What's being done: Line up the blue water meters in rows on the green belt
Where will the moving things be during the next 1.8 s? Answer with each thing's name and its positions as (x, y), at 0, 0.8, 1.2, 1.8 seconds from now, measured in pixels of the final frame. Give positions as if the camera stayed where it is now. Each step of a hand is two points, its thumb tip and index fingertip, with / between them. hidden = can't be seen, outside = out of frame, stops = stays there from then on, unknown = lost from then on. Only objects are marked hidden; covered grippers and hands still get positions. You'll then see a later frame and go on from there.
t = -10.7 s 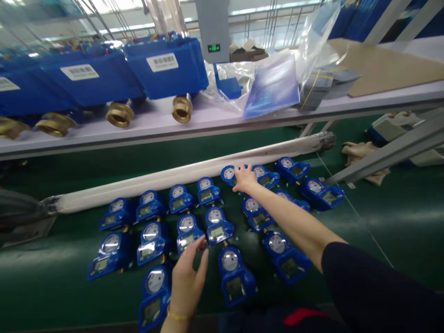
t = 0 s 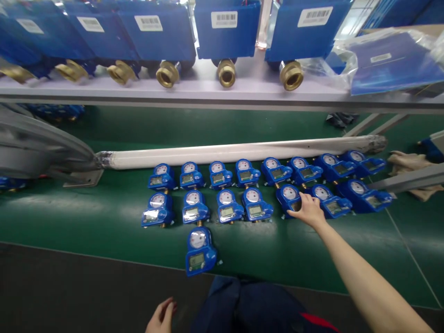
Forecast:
left hand: (173, 301)/(174, 299) (183, 289)/(185, 287) (184, 246)/(191, 248) (193, 244)/(194, 245)
right hand: (289, 208)/(300, 192) (297, 214)/(306, 202) (272, 281)/(268, 272) (280, 264)/(280, 263)

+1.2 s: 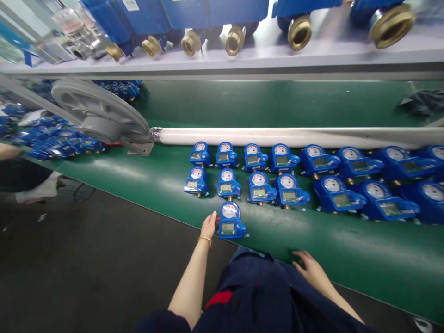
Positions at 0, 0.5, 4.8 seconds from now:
blue water meter: (230, 220) (228, 221) (224, 232)
left hand: (215, 212)/(219, 216) (223, 212)/(223, 214) (129, 298)/(116, 307)
right hand: (294, 261)/(291, 254) (304, 249)/(304, 249) (203, 266)/(200, 262)

